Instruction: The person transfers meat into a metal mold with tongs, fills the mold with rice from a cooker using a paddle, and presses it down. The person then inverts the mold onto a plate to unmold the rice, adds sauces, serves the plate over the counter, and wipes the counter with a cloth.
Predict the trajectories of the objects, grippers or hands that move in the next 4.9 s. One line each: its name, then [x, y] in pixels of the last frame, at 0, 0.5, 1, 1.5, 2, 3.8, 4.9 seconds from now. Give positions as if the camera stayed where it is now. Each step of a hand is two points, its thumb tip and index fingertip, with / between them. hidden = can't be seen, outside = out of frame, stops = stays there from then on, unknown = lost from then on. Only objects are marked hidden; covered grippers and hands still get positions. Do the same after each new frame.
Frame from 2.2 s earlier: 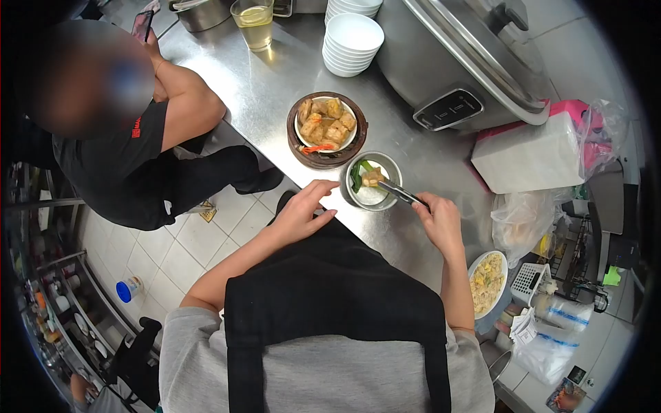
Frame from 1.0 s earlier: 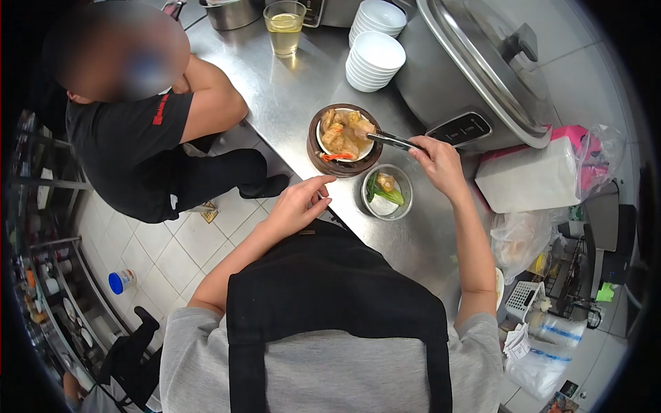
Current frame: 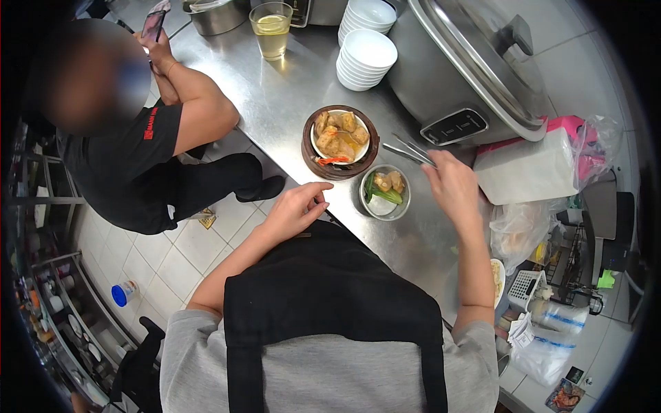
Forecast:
metal tongs: [410, 151] [412, 159] [394, 190] [381, 155] [382, 140] [417, 182] [366, 127]
browned meat piece: [359, 135] [384, 149] [372, 187] [369, 199] stops
browned meat piece: hidden hidden hidden [345, 122] [345, 122] [384, 177] [369, 186]
left hand: [323, 203]/[330, 183] [320, 200]/[324, 182] [338, 207]/[344, 192] [317, 205]/[324, 187] [311, 203]/[318, 184] [314, 201]/[317, 183] [302, 198]/[304, 181]
right hand: [428, 164]/[435, 159] [432, 170]/[432, 166] [407, 196]/[408, 192] [401, 160]/[408, 152] [405, 140]/[407, 137] [436, 187]/[436, 180] [386, 134]/[390, 128]

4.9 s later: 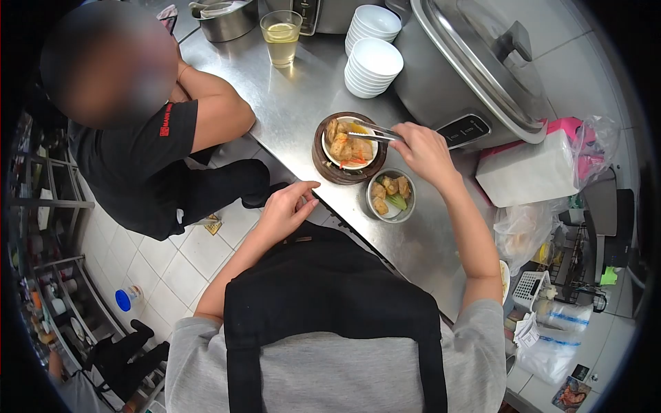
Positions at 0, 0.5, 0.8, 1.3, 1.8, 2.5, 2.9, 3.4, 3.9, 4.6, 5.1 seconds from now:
metal tongs: [376, 133] [380, 134] [381, 128] [351, 120] [411, 140] [417, 200] [384, 132] [435, 178] [414, 215] [407, 202] [396, 159]
browned meat piece: [332, 130] [334, 130] [336, 130] [338, 130] [384, 147] [392, 203] [392, 203] [392, 203] hidden hidden hidden
browned meat piece: hidden hidden hidden hidden [361, 131] [361, 131] [359, 129] [408, 176] [393, 209] stops
left hand: [315, 201]/[317, 185] [313, 196]/[316, 181] [318, 195]/[320, 179] [299, 194]/[301, 177] [311, 191]/[314, 175] [324, 203]/[327, 186] [311, 194]/[313, 177] [317, 191]/[321, 176] [349, 211]/[352, 195] [336, 203]/[340, 187] [320, 193]/[324, 177]
right hand: [395, 140]/[398, 134] [400, 137]/[403, 133] [400, 136]/[404, 128] [366, 110]/[367, 111] [434, 140]/[432, 136] [437, 200]/[439, 196] [401, 135]/[404, 130] [452, 185]/[453, 175] [431, 222]/[431, 211] [424, 212]/[425, 202] [418, 171]/[421, 161]

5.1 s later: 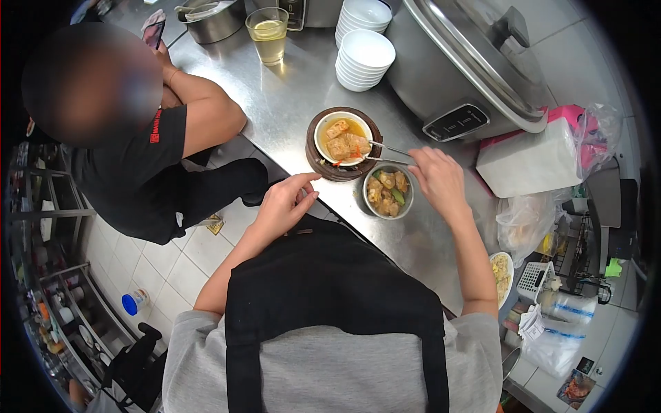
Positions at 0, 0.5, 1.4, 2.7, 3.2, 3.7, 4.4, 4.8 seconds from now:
metal tongs: [390, 154] [392, 138] [433, 210] [431, 194] [421, 189] [361, 156] [433, 205] [430, 199]
browned meat piece: [356, 145] [361, 140] [415, 192] [410, 187] [404, 186] hidden hidden hidden
browned meat piece: [339, 148] [339, 148] [339, 148] [339, 148] [339, 148] [335, 146] [406, 195] [400, 191]
left hand: [314, 192]/[318, 175] [303, 187]/[306, 170] [366, 208]/[373, 197] [365, 212]/[376, 199] [365, 212]/[377, 198] [345, 210]/[356, 195] stops
right hand: [414, 165]/[417, 155] [419, 138]/[423, 136] [448, 223]/[450, 226] [447, 207]/[452, 208] [435, 196]/[441, 197] [381, 159]/[389, 160] [453, 213]/[456, 213] [448, 209]/[454, 207]

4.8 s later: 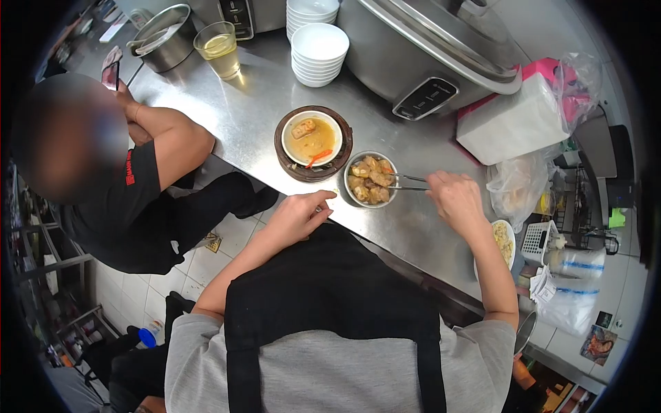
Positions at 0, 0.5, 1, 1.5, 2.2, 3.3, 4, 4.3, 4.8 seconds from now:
metal tongs: [409, 183] [352, 132] [322, 114] [371, 137] [383, 152] [391, 181] [340, 146] [329, 141] [392, 145]
red chili strip: [319, 157] [319, 157] [319, 157] [319, 157] [319, 157] [319, 157] [318, 156] [315, 155] [362, 150]
browned meat piece: [304, 128] [304, 128] [301, 126] [343, 145] [362, 162] [359, 165] hidden hidden hidden
left hand: [329, 209]/[334, 195] [311, 204]/[314, 189] [293, 201]/[296, 185] [302, 207]/[303, 190] [311, 221]/[312, 204] [351, 211]/[342, 178] [315, 218]/[314, 197] [290, 216]/[289, 197] [303, 208]/[305, 189]
right hand: [430, 189]/[436, 187] [383, 137]/[384, 129] [350, 106]/[350, 106] [402, 130]/[405, 129] [408, 144]/[411, 143] [417, 178]/[420, 173] [367, 134]/[363, 133] [358, 122]/[355, 123] [422, 141]/[427, 140]

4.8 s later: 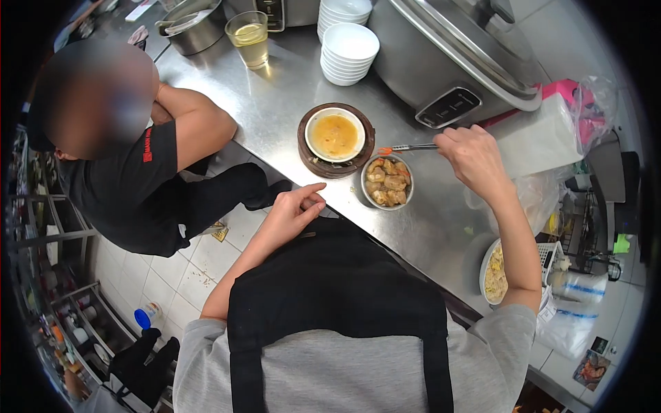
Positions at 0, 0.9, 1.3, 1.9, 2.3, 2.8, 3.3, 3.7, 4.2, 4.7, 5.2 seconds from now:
metal tongs: [415, 148] [405, 169] [410, 165] [409, 169] [401, 142] [347, 130] stops
steel rice cooker lid with black handle: [477, 33] [477, 33] [477, 33] [477, 33] [477, 33] [477, 33] [477, 33] [467, 10] hidden outside outside
red chili strip: [385, 151] [390, 176] [392, 170] [390, 173] [395, 170] hidden hidden hidden hidden hidden hidden
left hand: [320, 202]/[324, 183] [326, 209]/[328, 189] [325, 207]/[326, 187] [323, 208]/[325, 189] [312, 204]/[313, 186] [319, 199]/[320, 183] [316, 192]/[318, 173] [276, 167]/[279, 150] [270, 141]/[273, 125] [253, 129]/[255, 116] [249, 124]/[252, 107]
right hand: [444, 147]/[449, 147] [426, 165]/[427, 165] [436, 158]/[435, 160] [433, 167]/[435, 166] [424, 150]/[426, 141] [369, 135]/[364, 112] [513, 6]/[517, 5] outside unknown

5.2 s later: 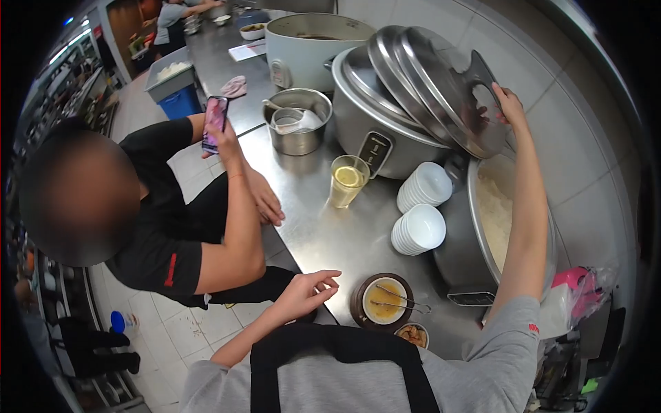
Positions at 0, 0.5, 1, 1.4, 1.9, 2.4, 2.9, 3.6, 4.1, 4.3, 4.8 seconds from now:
round metal mold: [412, 337] [412, 337] [412, 337] [412, 337] [412, 337] [412, 337] [412, 337] [412, 337] [412, 337] [409, 343] [454, 363]
steel rice cooker lid with black handle: [454, 93] [457, 92] [469, 101] [469, 101] [462, 104] [457, 80] [458, 81] [505, 206] stops
white plastic rice paddle: [292, 118] [292, 118] [292, 118] [292, 118] [312, 92] [333, 103] [338, 115] [481, 335] [430, 329] [429, 324] [482, 346]
left hand: [333, 287]/[338, 270] [361, 246]/[363, 226] [270, 98]/[267, 94] [285, 79]/[283, 73] [306, 77]/[303, 72] [324, 94]/[321, 87] [331, 99]/[328, 92] [457, 360]/[472, 361] [383, 358]/[388, 341] [391, 357]/[396, 336] [448, 345]/[460, 351]
right hand: [489, 79]/[493, 87] [492, 84]/[514, 80] [560, 207]/[575, 188] [541, 242]/[557, 223] [510, 118]/[517, 105] [498, 71]/[502, 72] [495, 77]/[510, 69] [503, 352]/[479, 340] [434, 345]/[433, 341] [429, 343]/[430, 339] [471, 366]/[473, 363]

